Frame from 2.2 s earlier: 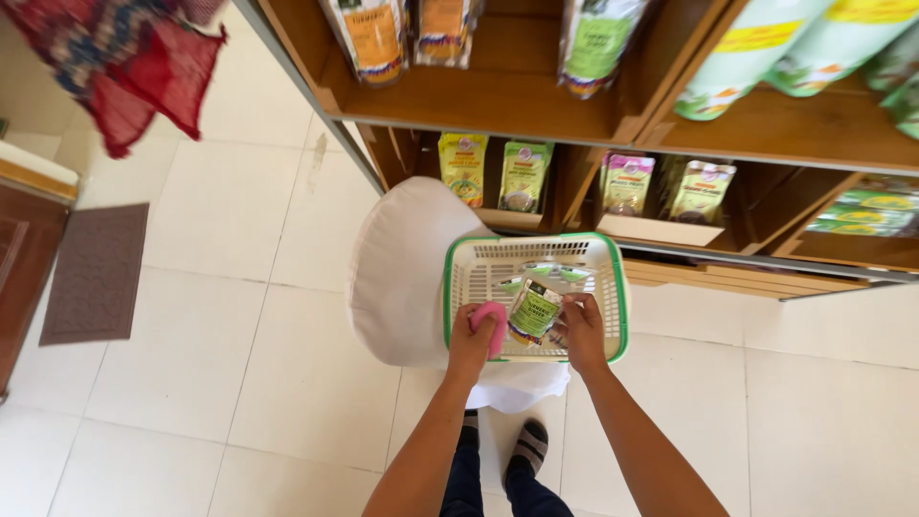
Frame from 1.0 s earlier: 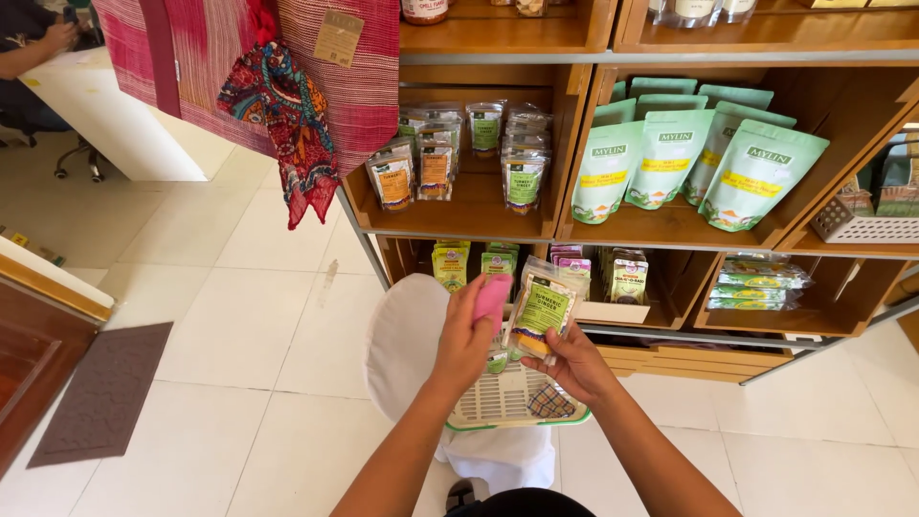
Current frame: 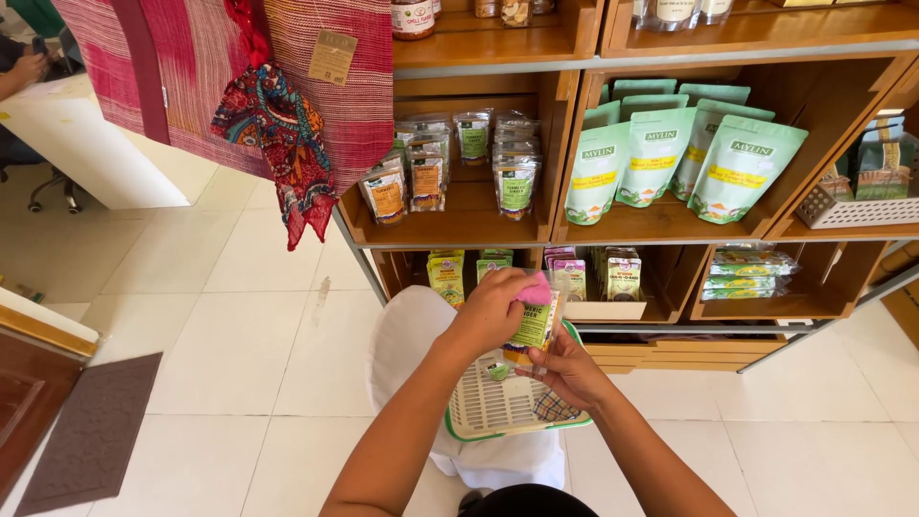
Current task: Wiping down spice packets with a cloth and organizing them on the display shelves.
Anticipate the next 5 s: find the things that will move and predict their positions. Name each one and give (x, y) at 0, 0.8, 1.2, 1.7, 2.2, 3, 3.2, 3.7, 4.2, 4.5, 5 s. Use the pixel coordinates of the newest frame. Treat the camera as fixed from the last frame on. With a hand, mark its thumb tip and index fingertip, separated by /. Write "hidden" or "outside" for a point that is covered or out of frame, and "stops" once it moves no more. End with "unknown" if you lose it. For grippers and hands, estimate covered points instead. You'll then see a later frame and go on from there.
pink cloth: (534, 290) (552, 320) (554, 313) (550, 322) (533, 327) (623, 348) (613, 323) (609, 306) (526, 291) (489, 298) (463, 259)
green-label turmeric ginger packet: (534, 322) (545, 298) (555, 298) (570, 298) (573, 303) (614, 313) (623, 333) (624, 361) (558, 301) (518, 246) (465, 212)
left hand: (516, 304)/(537, 277) (534, 333)/(561, 312) (545, 332)/(563, 311) (526, 338)/(550, 322) (512, 345)/(532, 324) (596, 367)/(622, 352) (583, 342)/(609, 321) (591, 328)/(616, 308) (512, 307)/(521, 280) (484, 298)/(481, 276) (457, 243)/(459, 226)
right hand: (532, 350)/(530, 313) (547, 343)/(543, 306) (569, 337)/(552, 302) (581, 311)/(563, 304) (583, 316)/(572, 308) (634, 298)/(582, 304) (635, 308)/(600, 326) (631, 323)/(591, 343) (573, 284)/(541, 291) (516, 254)/(543, 231) (465, 235)/(478, 211)

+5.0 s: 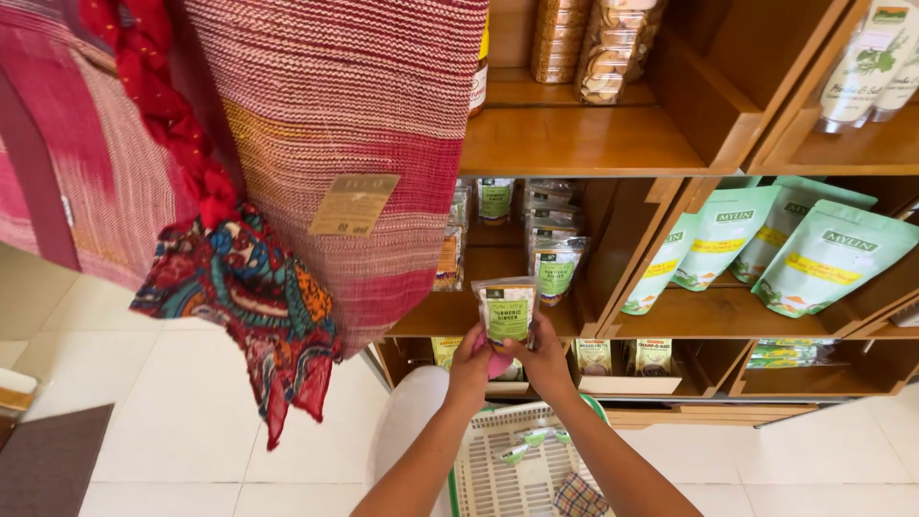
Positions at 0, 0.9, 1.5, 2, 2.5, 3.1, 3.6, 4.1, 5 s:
pink cloth: (498, 365) (498, 295) (498, 255) (494, 256) (490, 256) (537, 438) (533, 479) (535, 498) (646, 501)
green-label turmeric ginger packet: (507, 313) (492, 224) (500, 211) (515, 216) (519, 202) stops
green-label turmeric ginger packet: hidden hidden hidden hidden hidden (576, 423) (576, 423) (562, 419) outside
left hand: (491, 344)/(491, 318) (480, 256)/(476, 234) (488, 226)/(485, 218) (507, 240)/(508, 248) (492, 256)/(477, 235) (527, 433)/(524, 415) (534, 486)/(530, 467) (536, 506)/(533, 487) outside/(650, 502)
right hand: (505, 341)/(519, 307) (491, 249)/(509, 228) (506, 231)/(520, 212) (511, 238)/(532, 218) (503, 258)/(507, 239) (548, 451)/(542, 436) (548, 479)/(545, 465) (575, 425)/(576, 422) (674, 484)/(673, 487)

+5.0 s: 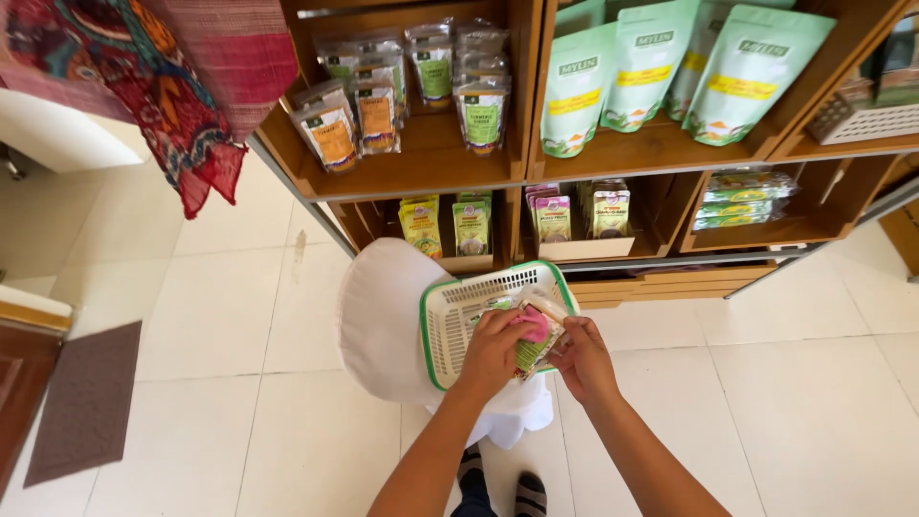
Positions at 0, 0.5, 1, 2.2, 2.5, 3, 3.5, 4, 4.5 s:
pink cloth: (533, 325) (503, 266) (491, 265) (525, 270) (485, 264) (560, 290) (578, 289) (554, 254) (610, 281)
green-label turmeric ginger packet: (536, 336) (511, 329) (490, 299) (564, 252) (576, 251) (580, 261) (575, 300) (592, 303) (637, 295)
left hand: (510, 341)/(534, 323) (484, 290)/(502, 263) (470, 287)/(490, 264) (496, 295)/(523, 276) (475, 277)/(482, 249) (546, 307)/(561, 279) (555, 298)/(577, 297) (531, 268)/(549, 248) (580, 302)/(605, 278)
right hand: (571, 319)/(571, 323) (556, 300)/(557, 304) (542, 276)/(538, 274) (613, 240)/(594, 230) (627, 232)/(609, 223) (602, 230)/(561, 240) (578, 261)/(544, 274) (594, 259)/(550, 283) (633, 253)/(592, 273)

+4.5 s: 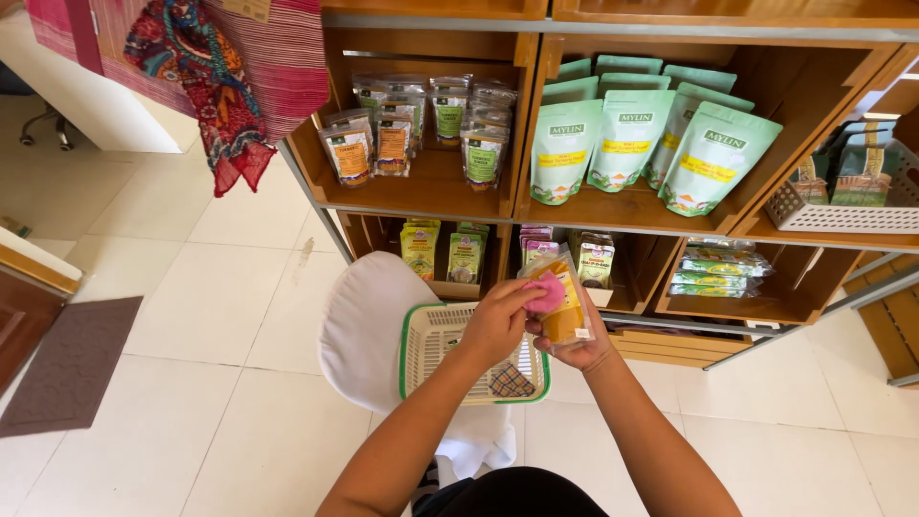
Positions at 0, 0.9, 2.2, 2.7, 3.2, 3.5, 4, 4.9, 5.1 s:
pink cloth: (546, 293) (537, 341) (425, 203) (438, 157) (440, 157) (437, 160) (422, 174) (457, 342) (446, 351)
green-label turmeric ginger packet: (561, 304) (564, 290) (432, 170) (441, 123) stops
left hand: (520, 306)/(542, 290) (528, 328)/(537, 310) (416, 179)/(418, 176) (430, 140)/(433, 144) (433, 141)/(435, 137) (432, 146)/(422, 135) (418, 160)/(412, 148) (449, 333)/(460, 331) (443, 341)/(447, 342)
right hand: (573, 276)/(537, 287) (561, 310)/(572, 274) (445, 171)/(453, 160) (439, 143)/(454, 137) (444, 142)/(453, 142) (448, 144)/(455, 148) (434, 181)/(441, 172) (467, 339)/(465, 335) (460, 357)/(466, 356)

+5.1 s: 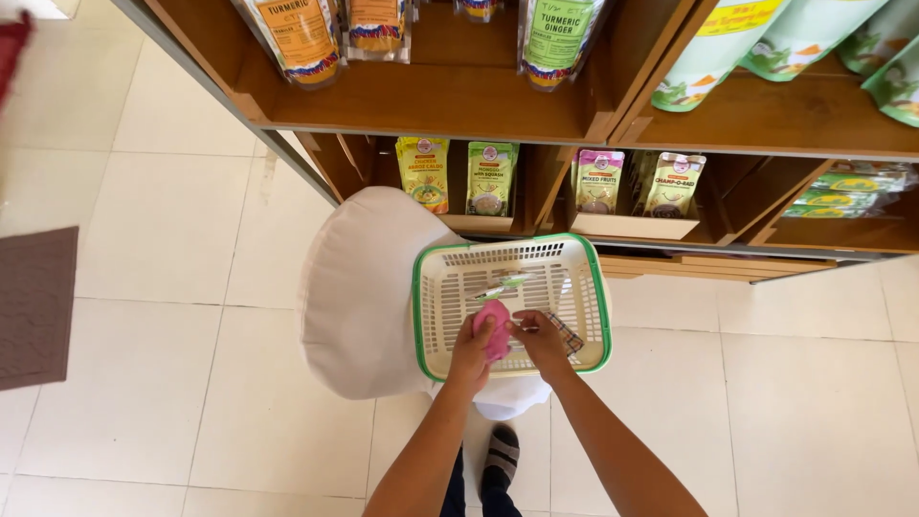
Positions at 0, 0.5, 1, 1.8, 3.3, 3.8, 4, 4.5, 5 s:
pink cloth: (492, 329) (485, 339) (486, 327) (508, 386) outside outside (804, 489) (685, 516) (549, 462)
green-label turmeric ginger packet: (513, 280) (516, 271) (558, 296) (621, 386) (743, 480) (828, 453) (809, 459) (727, 396) (659, 362)
left hand: (488, 317)/(492, 313) (482, 328)/(491, 329) (492, 324)/(490, 312) (499, 375)/(521, 341) outside outside (732, 504)/(811, 470) outside (526, 478)/(545, 447)
right hand: (507, 325)/(512, 319) (534, 271)/(531, 264) (596, 290)/(591, 291) (607, 405)/(610, 348) (720, 478)/(734, 385) (910, 453)/(783, 422) (898, 448)/(764, 390) (748, 388)/(684, 354) (689, 362)/(660, 334)

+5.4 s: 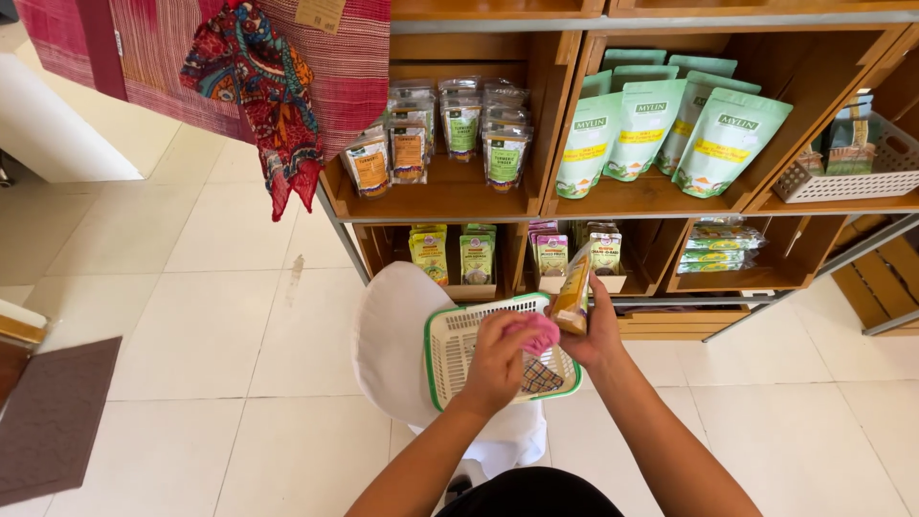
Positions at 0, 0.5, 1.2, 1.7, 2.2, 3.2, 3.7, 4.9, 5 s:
pink cloth: (534, 333) (542, 290) (627, 322) (575, 331) (517, 295) (453, 186) (453, 190) (424, 206) (414, 218)
green-label turmeric ginger packet: (573, 292) (555, 318) (582, 289) (616, 280) (548, 253) (462, 160) (465, 153) stops
left hand: (515, 347)/(539, 331) (524, 306)/(542, 282) (605, 336)/(634, 319) (570, 327)/(566, 296) (513, 287)/(513, 270) (451, 181)/(447, 158) (448, 188)/(446, 164) (416, 208)/(415, 185) (407, 217)/(404, 200)
right hand: (594, 277)/(563, 285) (573, 286)/(537, 292) (610, 283)/(580, 290) (624, 281)/(624, 260) (549, 265)/(547, 240) (469, 166)/(476, 155) (469, 176)/(488, 161) (440, 179)/(445, 169) (423, 172)/(425, 163)

